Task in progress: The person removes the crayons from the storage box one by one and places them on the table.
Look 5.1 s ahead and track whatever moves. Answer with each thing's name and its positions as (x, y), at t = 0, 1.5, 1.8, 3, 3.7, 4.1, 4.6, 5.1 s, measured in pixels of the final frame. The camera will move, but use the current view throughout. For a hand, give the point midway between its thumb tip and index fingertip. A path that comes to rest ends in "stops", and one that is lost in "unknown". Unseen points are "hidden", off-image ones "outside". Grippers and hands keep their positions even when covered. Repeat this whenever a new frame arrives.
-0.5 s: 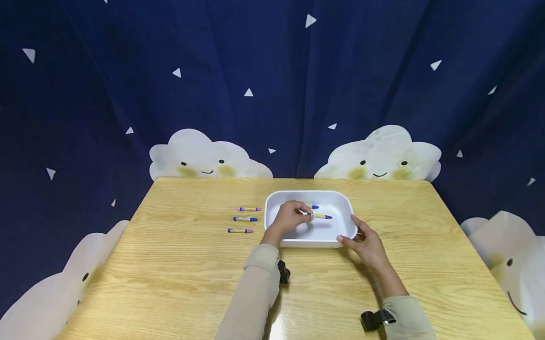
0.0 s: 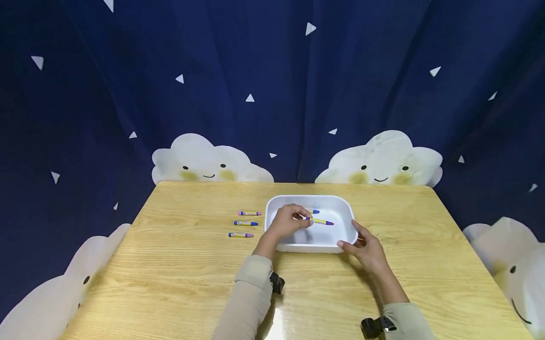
purple crayon with yellow wrapper: (320, 221) (284, 239) (268, 243) (236, 248) stops
left hand: (313, 220) (277, 237) (262, 240) (229, 247) (226, 249) (227, 246) (235, 233) (251, 222)

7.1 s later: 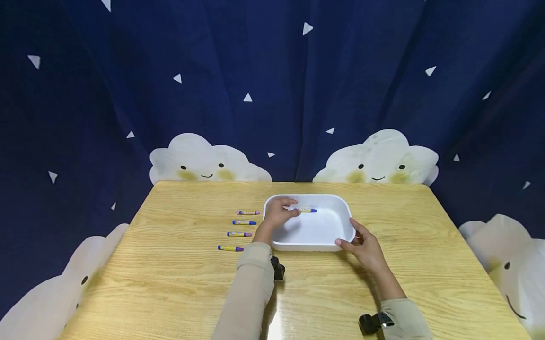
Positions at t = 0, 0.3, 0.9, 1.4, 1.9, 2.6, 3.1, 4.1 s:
blue crayon with pale yellow wrapper: (306, 211) (306, 211) (306, 212) (307, 213) (314, 214) (310, 220) (302, 228) (265, 250)
left hand: (300, 207) (300, 209) (302, 218) (301, 218) (307, 216) (302, 222) (293, 231) (254, 250)

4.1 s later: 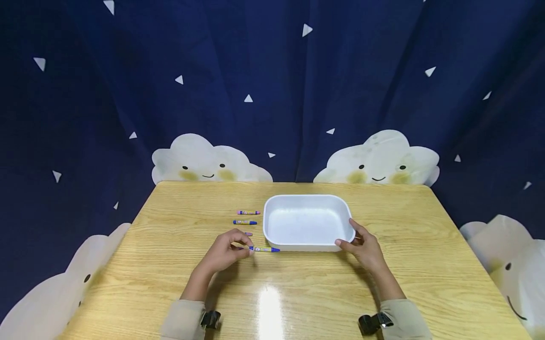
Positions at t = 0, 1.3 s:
blue crayon with pale yellow wrapper: (265, 249) (223, 259)
left hand: (254, 249) (213, 259)

